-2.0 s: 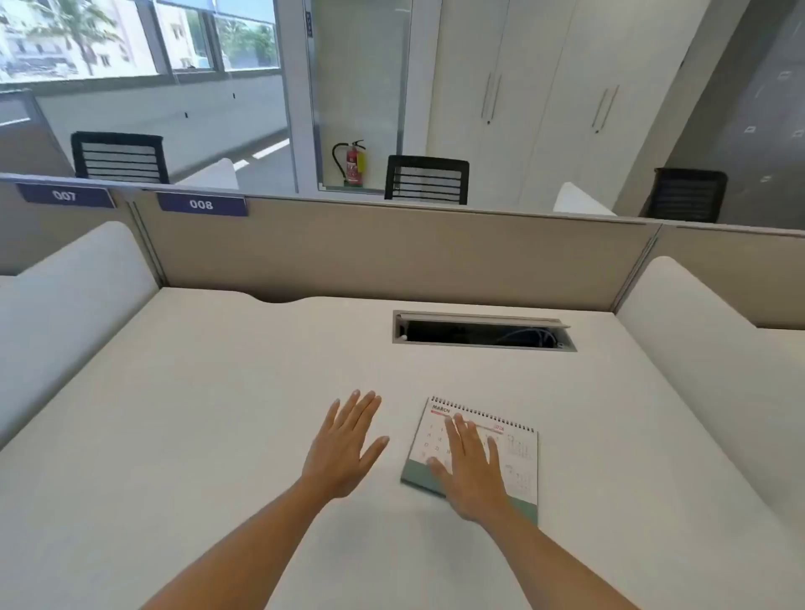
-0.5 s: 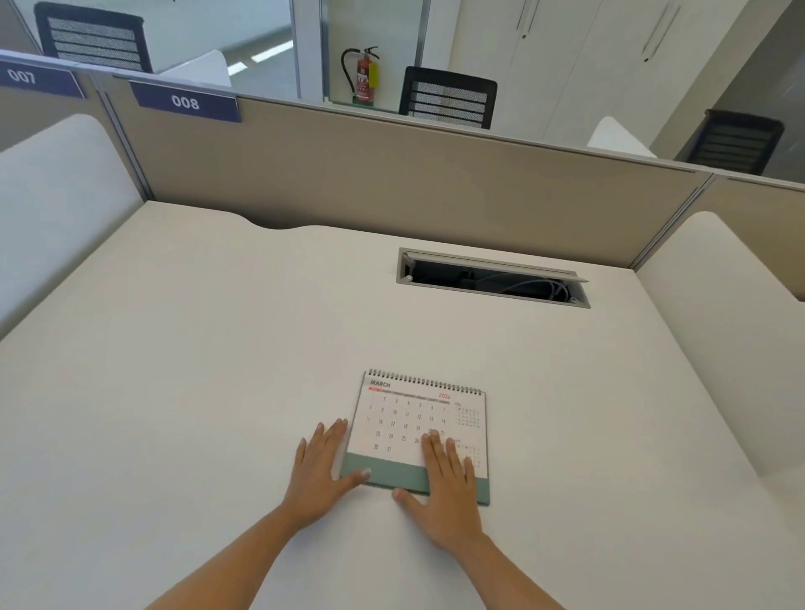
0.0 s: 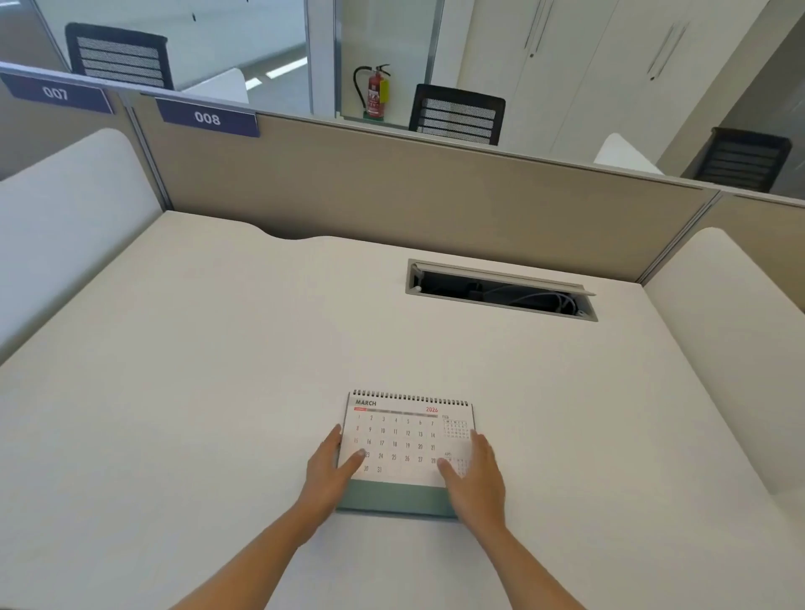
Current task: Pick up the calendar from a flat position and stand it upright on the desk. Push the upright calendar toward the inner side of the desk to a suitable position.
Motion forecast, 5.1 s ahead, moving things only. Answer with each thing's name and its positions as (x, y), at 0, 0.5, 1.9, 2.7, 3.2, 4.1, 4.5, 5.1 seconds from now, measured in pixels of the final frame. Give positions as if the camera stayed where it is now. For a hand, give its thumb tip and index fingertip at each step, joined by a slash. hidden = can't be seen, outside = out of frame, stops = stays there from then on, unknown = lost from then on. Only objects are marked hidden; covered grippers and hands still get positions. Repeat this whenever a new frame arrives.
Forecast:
spiral-bound desk calendar: (406, 454) (396, 446) (360, 368) (363, 390) (365, 393) (290, 304) (261, 283) (263, 280)
left hand: (362, 452)/(339, 426) (340, 421)/(324, 417) (345, 413)/(334, 389) (299, 344)/(284, 336) (280, 344)/(299, 362) (205, 277)/(245, 290) (180, 254)/(218, 270) (183, 253)/(220, 267)
right hand: (441, 459)/(473, 430) (443, 449)/(466, 424) (317, 443)/(366, 378) (411, 405)/(393, 401) (427, 409)/(426, 415) (360, 272)/(329, 288) (329, 255)/(304, 268) (327, 256)/(317, 269)

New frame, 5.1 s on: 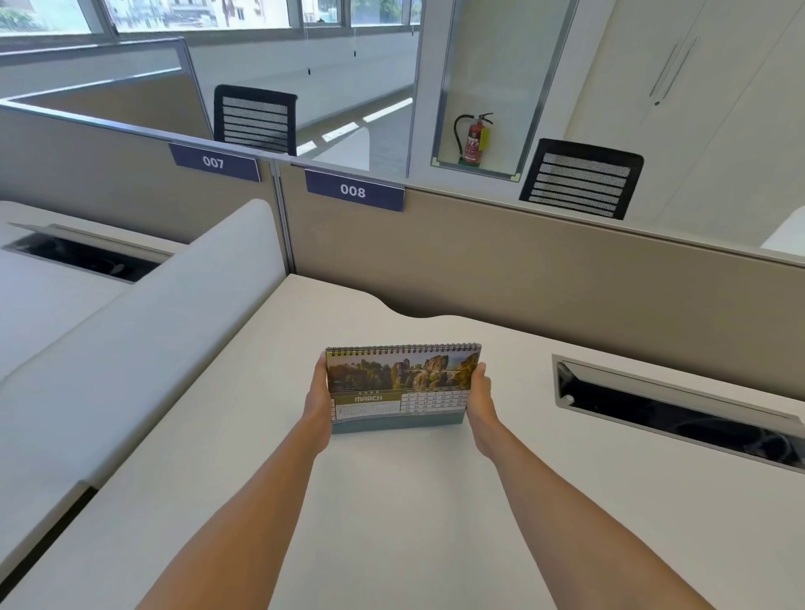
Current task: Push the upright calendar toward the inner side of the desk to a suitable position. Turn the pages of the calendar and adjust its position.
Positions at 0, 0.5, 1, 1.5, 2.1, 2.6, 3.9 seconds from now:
left hand: (324, 355)/(356, 368) (312, 358)/(333, 376) (315, 333)/(327, 365) (331, 362)/(356, 378) (356, 390)/(358, 413) (330, 315)/(379, 324) (359, 409)/(330, 392)
right hand: (479, 365)/(458, 373) (482, 337)/(463, 357) (468, 331)/(469, 372) (461, 373)/(457, 395) (484, 382)/(482, 391) (497, 403)/(489, 410) (448, 423)/(465, 389)

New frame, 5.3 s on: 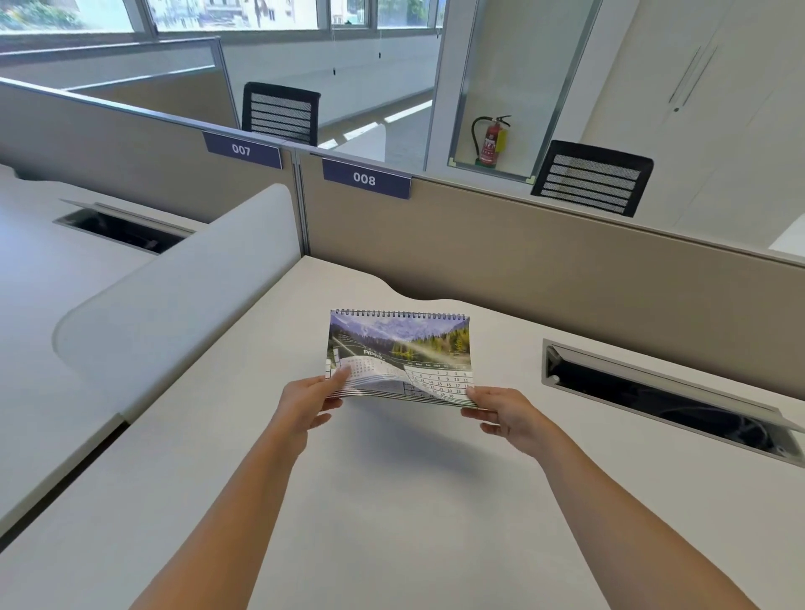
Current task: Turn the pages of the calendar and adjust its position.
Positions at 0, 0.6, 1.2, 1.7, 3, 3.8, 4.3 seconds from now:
left hand: (349, 368)/(344, 385) (334, 309)/(348, 337) (332, 286)/(348, 319) (311, 258)/(366, 271) (352, 308)/(346, 304) (327, 351)/(346, 359) (324, 352)/(345, 364)
right hand: (464, 392)/(459, 394) (476, 345)/(468, 354) (490, 312)/(473, 332) (485, 304)/(460, 303) (441, 316)/(441, 303) (423, 389)/(439, 370) (426, 401)/(446, 375)

